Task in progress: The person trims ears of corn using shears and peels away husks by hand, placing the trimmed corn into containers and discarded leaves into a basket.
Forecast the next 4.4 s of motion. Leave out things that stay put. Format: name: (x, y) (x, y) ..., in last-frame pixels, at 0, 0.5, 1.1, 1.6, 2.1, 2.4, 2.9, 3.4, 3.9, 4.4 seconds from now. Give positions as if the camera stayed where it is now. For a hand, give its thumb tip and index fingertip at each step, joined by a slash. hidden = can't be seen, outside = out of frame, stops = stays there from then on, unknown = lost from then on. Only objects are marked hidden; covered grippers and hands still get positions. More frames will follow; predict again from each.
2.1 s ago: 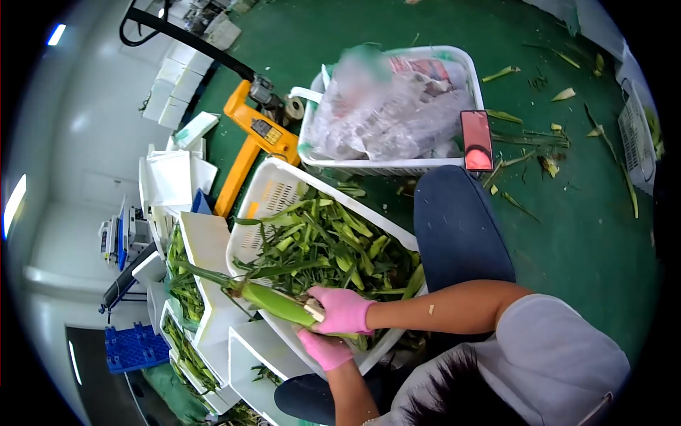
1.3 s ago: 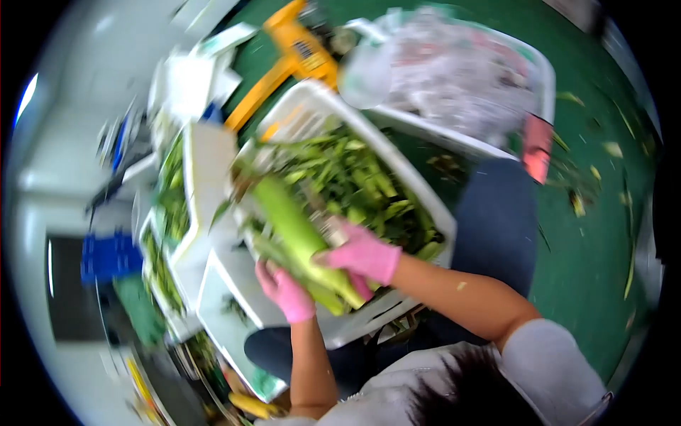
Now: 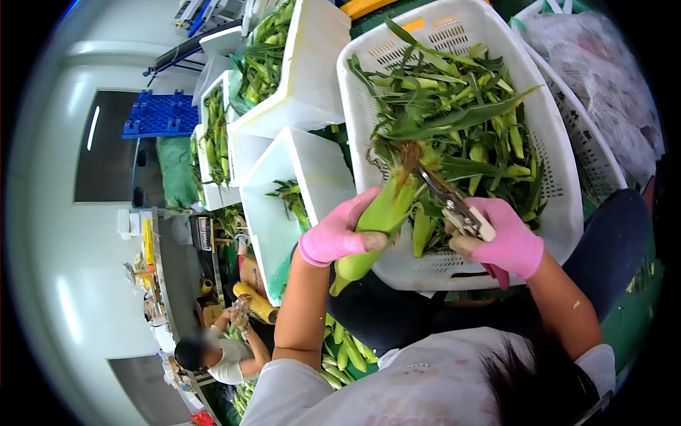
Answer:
pruning shears with red handles: (466, 218) (460, 233) (460, 240) (449, 240) (439, 260) (482, 230) (473, 217) (475, 221) (496, 213) (507, 199)
ear of corn in green husk: (378, 224) (389, 250) (408, 223) (366, 188) (369, 206) (353, 251) (402, 252) (437, 242) (446, 228) (451, 223)
left hand: (388, 243)/(403, 203) (378, 252)/(421, 251) (414, 251)/(425, 199) (314, 197)/(324, 183) (326, 184)/(358, 175) (325, 211)/(363, 196) (421, 270)/(413, 226) (444, 266)/(442, 210) (436, 249)/(416, 230) (412, 228)/(430, 217)
right hand: (459, 250)/(455, 233) (458, 271)/(458, 250) (446, 273)/(445, 228) (433, 264)/(431, 229) (437, 290)/(429, 268) (490, 260)/(444, 238) (450, 248)/(447, 231) (461, 257)/(459, 234) (467, 246)/(462, 220) (493, 217)/(476, 197)

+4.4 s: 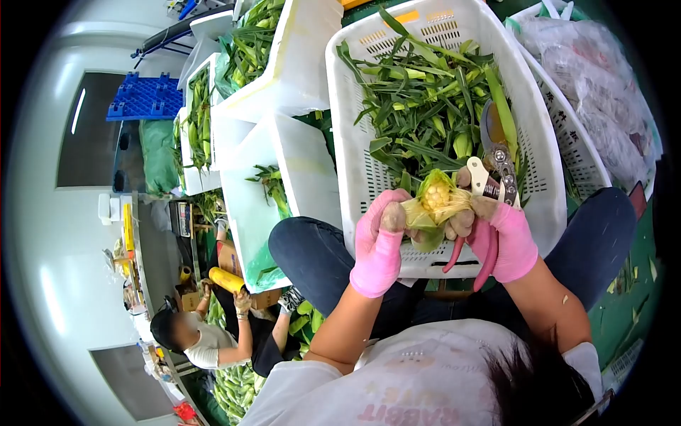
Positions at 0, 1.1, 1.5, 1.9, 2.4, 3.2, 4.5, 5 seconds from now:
pruning shears with red handles: (493, 183) (513, 162) (478, 168) (472, 181) (463, 192) (440, 220) stops
ear of corn in green husk: (435, 204) (418, 197) (432, 211) (405, 205) (383, 220) (418, 191) (426, 210) (437, 207)
left hand: (395, 207)/(413, 199) (418, 199)/(423, 180) (431, 220)/(431, 185) (397, 222)/(406, 173) (380, 229)/(413, 194) (423, 200)/(404, 173) (442, 230)/(447, 196) (442, 245)/(442, 183)
right hand: (478, 200)/(461, 181) (485, 182)/(478, 163) (454, 195)/(452, 168) (452, 180)/(462, 169) (410, 224)/(392, 203) (437, 205)/(438, 186) (422, 210)/(424, 196) (483, 122)/(475, 103)

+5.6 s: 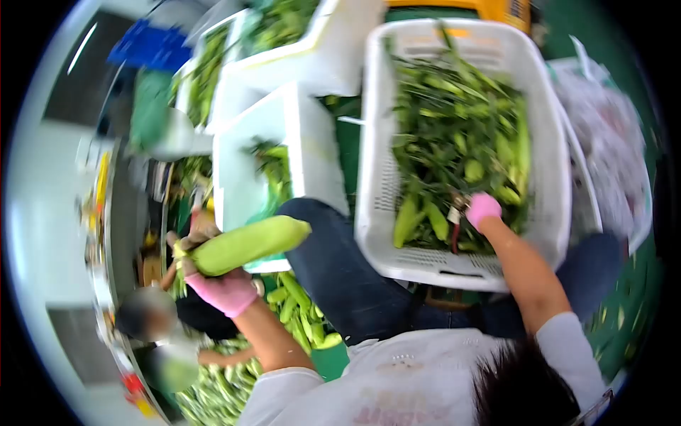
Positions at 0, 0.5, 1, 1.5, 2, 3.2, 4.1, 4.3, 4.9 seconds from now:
pruning shears with red handles: (458, 213) (448, 198) (462, 283) (467, 206) (501, 192) (479, 185) (455, 203) (498, 190) (482, 220)
ear of corn in green husk: (245, 245) (248, 333) stops
ear of corn in green husk: hidden hidden hidden (258, 130) (476, 163) (445, 179) (425, 192) (460, 223) (462, 174)
left hand: (187, 258)/(185, 233) (263, 332)/(256, 335) (293, 222)/(290, 224) (276, 164)/(258, 145) (458, 209)/(449, 162) (446, 191)/(456, 171) (428, 163)/(433, 159) (478, 193)/(467, 170) (472, 206)/(457, 149)
right hand: (472, 206)/(474, 206) (477, 188)/(468, 180) (466, 293)/(459, 279) (460, 235)/(452, 208) (491, 210)/(502, 168) (490, 208)/(491, 186) (480, 228)/(486, 202) (511, 199)/(515, 185) (484, 255)/(487, 197)

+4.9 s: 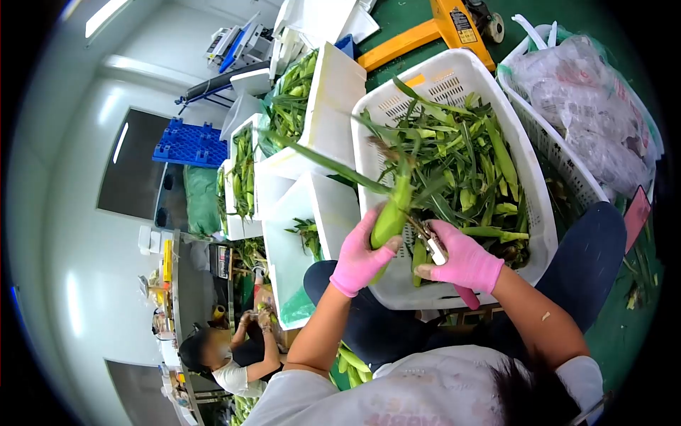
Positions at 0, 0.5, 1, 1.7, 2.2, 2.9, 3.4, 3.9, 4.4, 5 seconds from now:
pruning shears with red handles: (434, 247) (424, 258) (420, 267) (426, 249) (429, 246) (433, 243) (471, 212) (463, 217) (498, 178) (476, 205)
ear of corn in green husk: (390, 220) (367, 252) (358, 242) (283, 315) hidden hidden hidden hidden hidden hidden
ear of corn in green husk: hidden hidden hidden hidden hidden (270, 234) (414, 188) (427, 197) (429, 206) (428, 189)
left hand: (400, 241)/(387, 203) (369, 257)/(395, 234) (351, 254)/(375, 217) (266, 305)/(274, 291) (302, 281)/(305, 280) (287, 240)/(289, 234) (418, 227)/(379, 181) (414, 239)/(409, 191) (420, 236)/(416, 197) (396, 203)/(403, 183)
right hand: (420, 274)/(428, 229) (420, 278)/(414, 252) (416, 293)/(417, 276) (432, 236)/(425, 240) (449, 232)/(442, 241) (439, 228)/(434, 232) (452, 236)/(467, 189) (460, 233)/(465, 211) (485, 192)/(487, 179) (457, 220)/(462, 207)

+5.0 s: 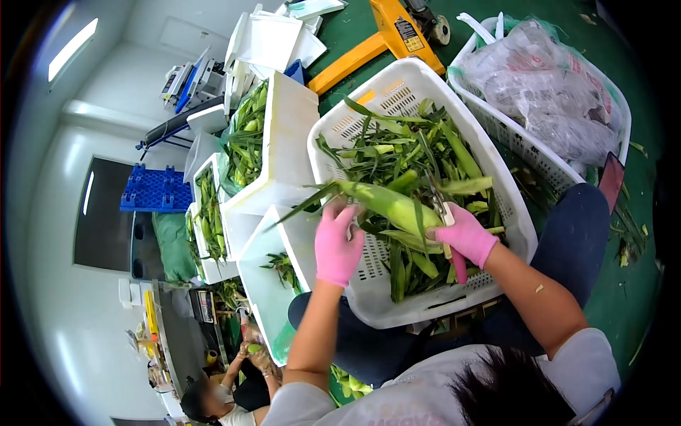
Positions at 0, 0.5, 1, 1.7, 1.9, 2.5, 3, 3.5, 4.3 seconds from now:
pruning shears with red handles: (445, 214) (431, 222) (421, 243) (424, 250) (424, 267) (414, 280) (429, 233) (399, 278) (415, 255)
ear of corn in green husk: (394, 208) (383, 241) (379, 241) (368, 264) (373, 291) (349, 300) (369, 317) (326, 408) hidden
ear of corn in green husk: hidden hidden hidden hidden hidden hidden hidden (296, 294) (320, 296)
left hand: (364, 227)/(368, 206) (355, 218)/(376, 204) (358, 222)/(360, 213) (374, 264)/(368, 238) (386, 290)/(382, 255) (323, 300)/(375, 302) (352, 312)/(395, 313) (317, 387)/(314, 383) (322, 297)/(324, 297)
right hand: (428, 234)/(432, 218) (423, 247)/(425, 230) (417, 268)/(413, 248) (420, 277)/(419, 238) (418, 291)/(411, 246) (417, 304)/(409, 293) (424, 256)/(420, 248) (407, 263)/(396, 274) (421, 258)/(415, 256)

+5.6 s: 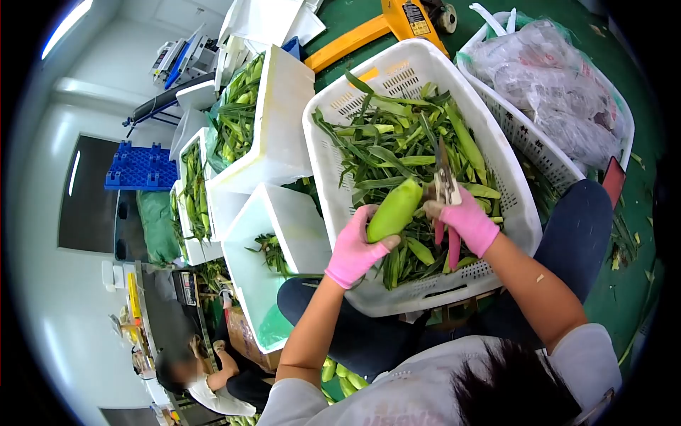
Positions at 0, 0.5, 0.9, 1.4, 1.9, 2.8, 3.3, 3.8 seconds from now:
pruning shears with red handles: (447, 191) (459, 172) (410, 249) (423, 234) (408, 269) (422, 254) (431, 251) (413, 253)
ear of corn in green husk: (395, 211) (368, 228) (319, 234) (345, 237) (341, 235) (310, 336) (303, 359) (303, 359)
ear of corn in green husk: hidden hidden hidden hidden hidden hidden (318, 292) (241, 276)
left hand: (398, 240)/(383, 210) (346, 224)/(380, 212) (347, 237)/(315, 210) (347, 244)/(343, 215) (324, 252)/(339, 215) (327, 384)/(322, 384) (300, 289)/(302, 289) (247, 274)/(253, 264)
right hand: (428, 210)/(429, 197) (454, 186)/(458, 161) (406, 268)/(396, 256) (414, 256)/(415, 244) (402, 293)/(390, 276) (426, 245)/(419, 252) (441, 241)/(429, 250) (417, 251)/(410, 246)

